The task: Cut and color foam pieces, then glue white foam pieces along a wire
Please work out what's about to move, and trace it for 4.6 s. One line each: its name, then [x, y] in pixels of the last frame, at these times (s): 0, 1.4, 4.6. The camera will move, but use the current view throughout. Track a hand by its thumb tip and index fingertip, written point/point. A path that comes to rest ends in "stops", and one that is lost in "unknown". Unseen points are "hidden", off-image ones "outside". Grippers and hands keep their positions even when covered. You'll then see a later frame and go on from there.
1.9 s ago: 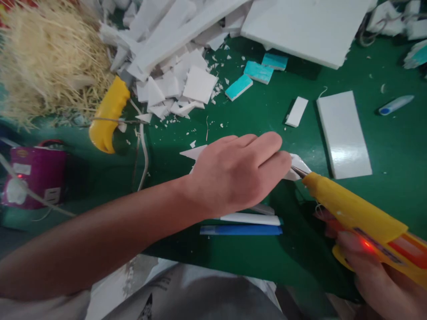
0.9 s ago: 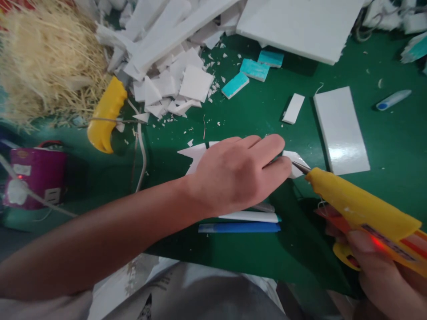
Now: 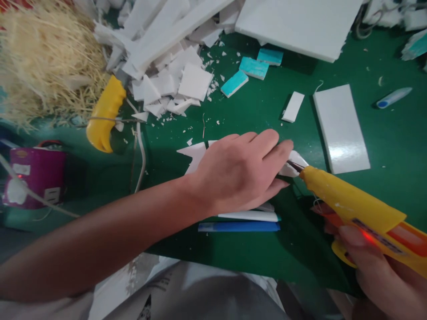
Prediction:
yellow hot glue gun: [366, 218] [371, 218] [383, 224]
left hand: [280, 173]/[284, 146] [274, 163]/[301, 139] [278, 166]/[301, 142]
right hand: [333, 220]/[318, 211] [332, 222]/[315, 212] [322, 226]/[317, 221]

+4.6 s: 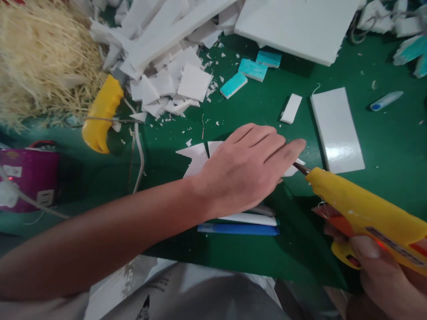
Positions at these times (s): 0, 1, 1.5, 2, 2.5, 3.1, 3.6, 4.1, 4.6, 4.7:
yellow hot glue gun: [377, 222] [356, 230] [350, 221] [340, 219] [337, 217] [340, 216] [343, 218] stops
thin grey wire: hidden [253, 159] [235, 145] [237, 145] [239, 153] [238, 153] [243, 155] [247, 147] [264, 138] [267, 138]
narrow white foam rectangle: hidden [237, 159] [237, 159] [237, 159] [238, 162] [234, 169] [236, 170] [234, 172] hidden hidden
left hand: [276, 167]/[299, 143] [238, 162]/[252, 142] [212, 146]/[213, 139] [228, 140]/[226, 141] [228, 153]/[229, 155] [226, 151]/[227, 158] [229, 155]/[232, 161] [226, 160]/[238, 159] [250, 171]/[271, 144] [255, 170]/[274, 145]
right hand: [319, 225]/[314, 221] [307, 228]/[299, 211] [304, 225]/[294, 209] [304, 223]/[296, 218] [304, 225]/[298, 223] [302, 221]/[294, 220] [305, 217]/[295, 218] [305, 217]/[296, 222] [308, 218]/[298, 218] [305, 219]/[295, 214]

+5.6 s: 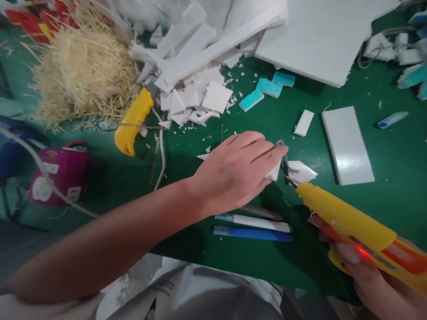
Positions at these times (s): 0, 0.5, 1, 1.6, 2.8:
yellow hot glue gun: [366, 231] [368, 233] [373, 241] [374, 244] [357, 225]
thin grey wire: [280, 143] [278, 157] [268, 168] hidden [271, 162]
left hand: [267, 173]/[283, 150] [273, 182]/[271, 167] [266, 188]/[252, 173] [283, 181]/[341, 140] [260, 152]/[262, 147]
right hand: [329, 238]/[315, 232] [334, 235]/[319, 233] [336, 241]/[318, 238] [336, 248]/[313, 228] [332, 233]/[303, 216]

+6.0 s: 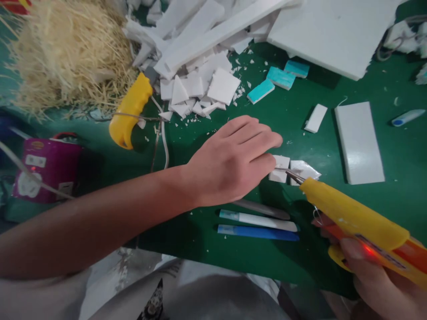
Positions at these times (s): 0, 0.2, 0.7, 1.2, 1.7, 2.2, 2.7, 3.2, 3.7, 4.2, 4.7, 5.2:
yellow hot glue gun: [374, 229] [371, 230] [373, 230] [359, 221] [358, 222] [364, 223] [360, 223] [383, 235] [388, 234] [366, 211] [386, 206] [375, 208]
thin grey wire: [278, 168] [277, 167] [278, 167] [277, 167] hidden hidden hidden [272, 168] [268, 161] [265, 159] [271, 164] [263, 157]
narrow white foam rectangle: hidden hidden hidden hidden hidden hidden hidden [255, 177] [256, 170] [252, 169] [252, 165] [252, 161]
left hand: [260, 164]/[258, 171] [257, 162]/[256, 168] [258, 164]/[258, 169] [258, 164]/[261, 168] [277, 168]/[305, 148] [275, 173]/[301, 149] [269, 178]/[299, 151] [257, 180]/[295, 148] [247, 172]/[279, 145] [251, 169]/[276, 140] [259, 167]/[291, 138] [252, 166]/[275, 128]
right hand: [331, 225]/[315, 227] [326, 225]/[315, 227] [333, 230]/[318, 237] [315, 224]/[308, 213] [313, 223]/[306, 218] [324, 226]/[311, 215] [323, 228]/[311, 215] [347, 232]/[328, 232] [331, 234]/[318, 220] [318, 217]/[307, 208] [346, 210]/[331, 216] unknown

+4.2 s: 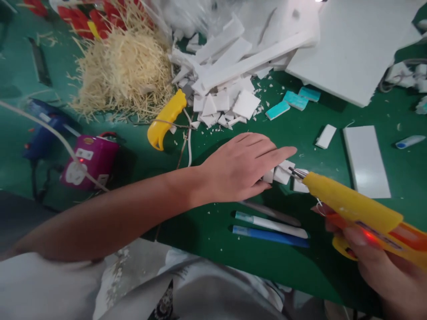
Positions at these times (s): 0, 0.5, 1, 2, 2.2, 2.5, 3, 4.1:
yellow hot glue gun: [370, 218] [388, 214] [379, 216] [363, 220] [355, 218] [341, 214] [335, 214] [334, 213]
left hand: [267, 176]/[291, 152] [274, 174]/[304, 151] [268, 173]/[290, 143] [242, 169]/[262, 143] [262, 173]/[281, 145] [266, 177]/[284, 152] [263, 173]/[285, 153] [262, 171]/[284, 153]
right hand: [328, 222]/[317, 215] [353, 216]/[339, 223] unknown

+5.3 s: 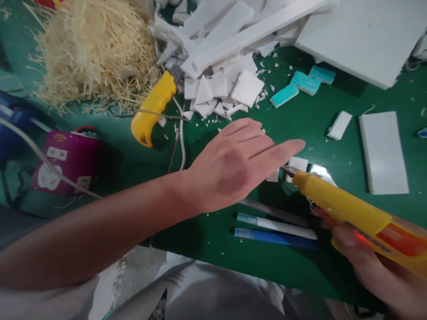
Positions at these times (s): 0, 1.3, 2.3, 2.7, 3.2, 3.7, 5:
yellow hot glue gun: [364, 219] [355, 216] [373, 224] [375, 206] [373, 206] [362, 207] [333, 220]
thin grey wire: hidden [291, 167] [262, 165] stops
notched white foam tail piece: [224, 134] [224, 134] [224, 134] [224, 134] [224, 134] [233, 148] hidden
blue marker pen: [276, 238] [276, 238] [276, 238] [276, 238] [281, 260] [247, 243] [247, 243]
white marker pen with teal tip: [277, 226] [277, 226] [277, 226] [277, 226] [281, 252] [249, 235] [249, 235]
left hand: [271, 152]/[301, 146] [272, 172]/[302, 147] [250, 167]/[276, 140] [259, 192]/[245, 179] [268, 232]/[260, 231] [213, 148]/[248, 139] [239, 164]/[234, 170]
right hand: [320, 223]/[319, 226] [316, 220]/[333, 236] [332, 227]/[331, 233] [336, 217]/[321, 214] [325, 220]/[316, 213] [323, 220]/[308, 210] [299, 224]/[304, 225]

